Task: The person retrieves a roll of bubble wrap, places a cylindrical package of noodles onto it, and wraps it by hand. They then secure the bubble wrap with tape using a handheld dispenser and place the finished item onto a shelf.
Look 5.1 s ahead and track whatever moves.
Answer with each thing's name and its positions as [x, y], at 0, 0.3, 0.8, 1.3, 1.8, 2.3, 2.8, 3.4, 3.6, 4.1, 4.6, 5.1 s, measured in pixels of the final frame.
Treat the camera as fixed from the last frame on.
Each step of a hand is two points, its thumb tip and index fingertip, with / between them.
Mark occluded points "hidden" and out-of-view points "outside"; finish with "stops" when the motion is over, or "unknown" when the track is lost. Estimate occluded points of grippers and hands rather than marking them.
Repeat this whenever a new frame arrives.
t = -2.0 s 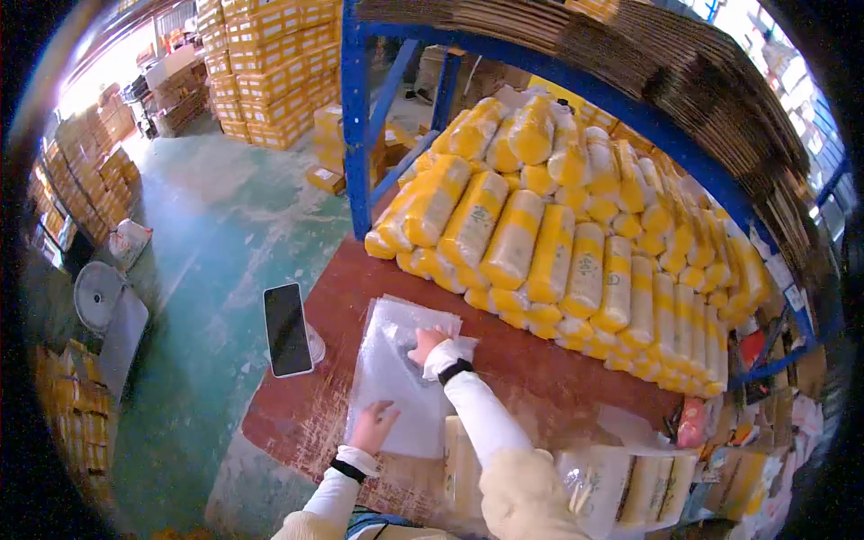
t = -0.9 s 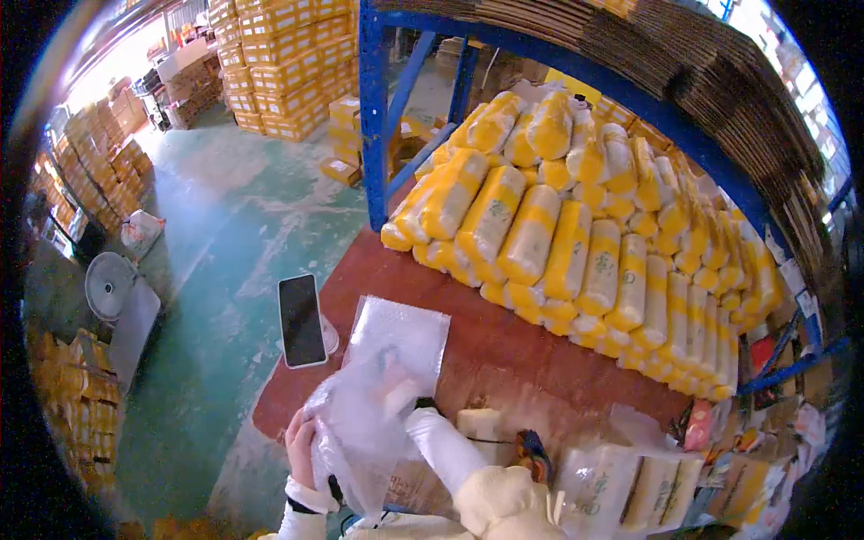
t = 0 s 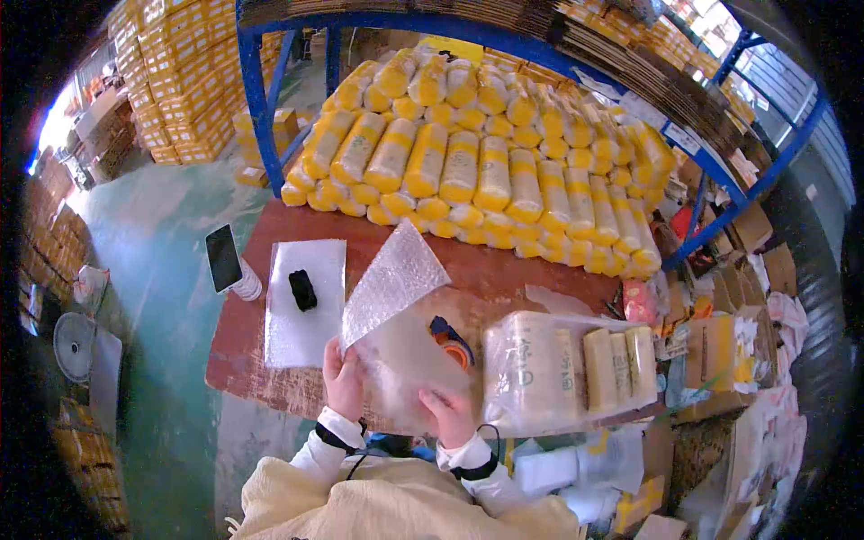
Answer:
clear bubble wrap bag: [402, 324] [432, 362] [356, 351] [405, 294] [454, 297] [428, 284] [448, 331] [431, 362] [395, 389] [388, 341] [390, 361] [362, 383]
cylindrical noodle package: [386, 344] [386, 344] [386, 344] [426, 385] [451, 399] [406, 385] [394, 392] [394, 394] [393, 389] [390, 349] [390, 358] [367, 377]
left hand: [351, 347]/[348, 335] [396, 395]/[377, 370] [276, 343]/[282, 338] [352, 318]/[348, 317] [416, 330]/[416, 327] [393, 344]/[373, 321] [382, 400]/[362, 379] [352, 398]/[355, 397] [356, 397]/[345, 382] [393, 400]/[378, 366] [368, 394]/[359, 372] [307, 412]/[329, 409]
right hand: [423, 397]/[414, 391] [428, 394]/[425, 395] [413, 390]/[423, 380] [451, 404]/[436, 402] [486, 442]/[471, 415] [413, 436]/[435, 368] [408, 404]/[401, 389] [427, 409]/[426, 395] [408, 405]/[408, 386] [387, 377]/[378, 373] [403, 370]/[374, 372] [392, 329]/[401, 320]

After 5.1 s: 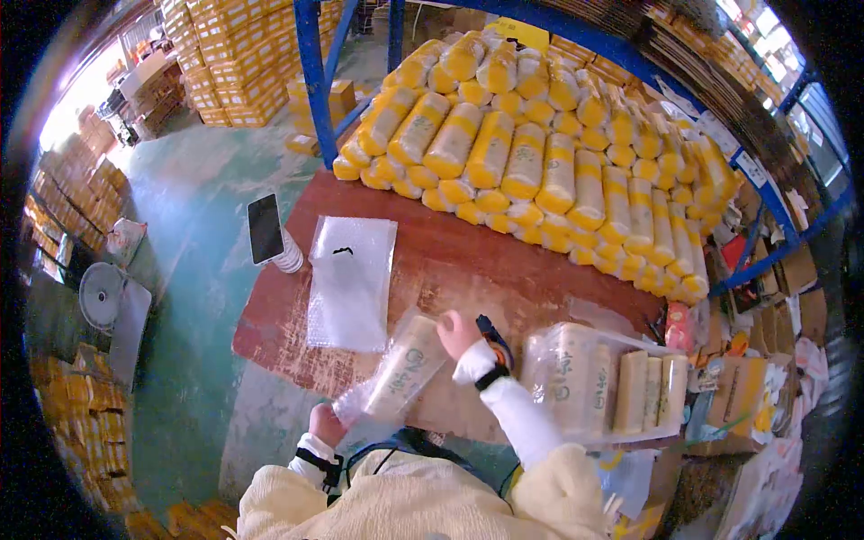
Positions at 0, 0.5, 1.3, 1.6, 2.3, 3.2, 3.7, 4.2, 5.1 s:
clear bubble wrap bag: [396, 375] [399, 391] [398, 366] [401, 366] [404, 375] [388, 377] [400, 375] [417, 377] [416, 381]
cylindrical noodle package: [402, 370] [400, 394] [394, 368] [396, 367] [404, 376] [397, 378] [415, 378] [423, 381] [425, 383]
left hand: [334, 397]/[357, 396] [341, 391]/[350, 393] [333, 342]/[332, 330] [328, 359]/[333, 348] [368, 381]/[370, 368] [354, 372]/[352, 370] [345, 357]/[352, 366] [399, 367]/[399, 359] [365, 406]/[375, 398]
right hand: [436, 325]/[445, 315] [436, 350]/[445, 354] [471, 346]/[475, 324] [485, 353]/[484, 354] [452, 369]/[449, 366] [427, 364]/[430, 362] [444, 371]/[447, 369] [464, 375]/[460, 373] [472, 409]/[465, 390]

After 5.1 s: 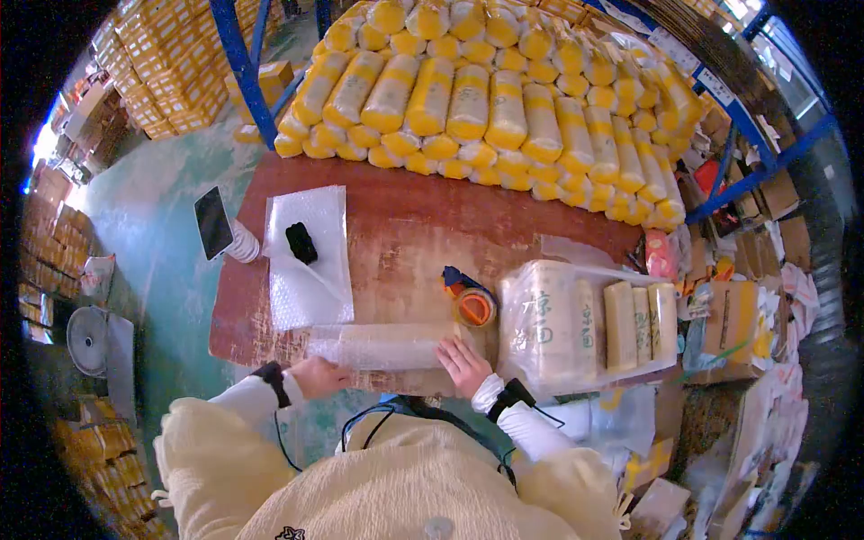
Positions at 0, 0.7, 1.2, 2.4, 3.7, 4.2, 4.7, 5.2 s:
clear bubble wrap bag: [389, 347] [403, 344] [385, 319] [388, 313] [374, 300] stops
cylindrical noodle package: [398, 347] [413, 343] [395, 311] [396, 306] [377, 295] stops
orange and blue tape dispenser: [470, 297] [467, 297] [460, 247] [411, 335] [455, 392] [458, 404] [472, 426] [480, 411]
strip of yellow tape: hidden hidden hidden hidden hidden [424, 377] [408, 361] [407, 356]
left hand: [344, 382]/[352, 372] [383, 368]/[409, 338] [372, 350]/[380, 315] [376, 349]/[365, 304] [419, 363]/[418, 359] [405, 368]/[399, 365] [383, 328]/[380, 321] [384, 326]/[384, 322]
right hand: [452, 366]/[440, 348] [484, 299]/[488, 278] [474, 271]/[480, 240] [408, 370]/[417, 332] [483, 397]/[481, 408] [485, 406]/[469, 411] [501, 413]/[477, 419] [498, 402]/[468, 414]

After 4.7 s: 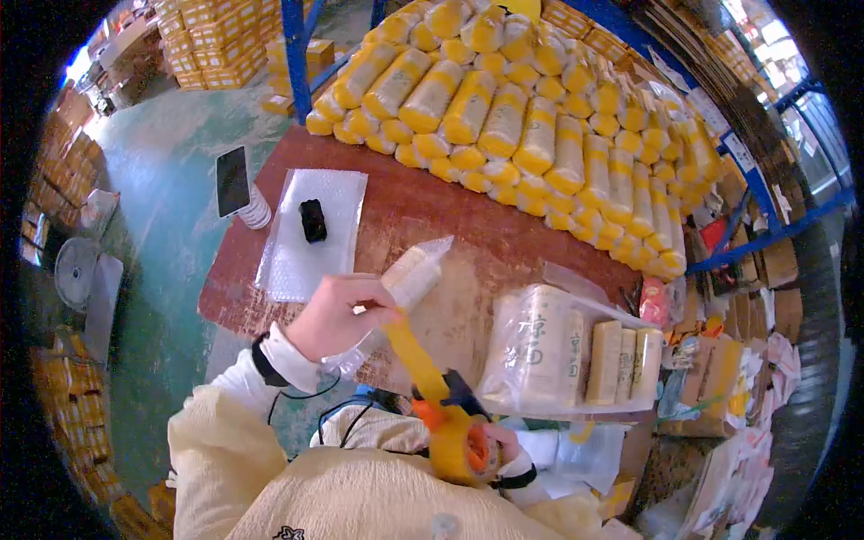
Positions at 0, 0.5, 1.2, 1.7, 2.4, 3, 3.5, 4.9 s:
clear bubble wrap bag: [402, 288] [402, 288] [396, 294] [400, 292] [403, 293] [385, 304] stops
orange and blue tape dispenser: [456, 429] [466, 415] [487, 382] [482, 373] [477, 346] [479, 367] [482, 419] [593, 532]
strip of yellow tape: [413, 354] [414, 349] [486, 372] [482, 368] [468, 336] [452, 299] [504, 320] [395, 299]
left hand: [395, 317]/[393, 310] [398, 315]/[397, 311] [383, 332]/[364, 297] [376, 315]/[373, 302] [375, 313]/[383, 301] [438, 287]/[440, 285] [522, 269]/[520, 274] [370, 288]/[370, 279]
right hand: [485, 422]/[459, 424] [484, 411]/[452, 418] [507, 387]/[467, 388] [509, 391]/[472, 380] [494, 356]/[478, 341] [502, 378]/[480, 367] [513, 431]/[487, 427] [598, 536]/[596, 527]

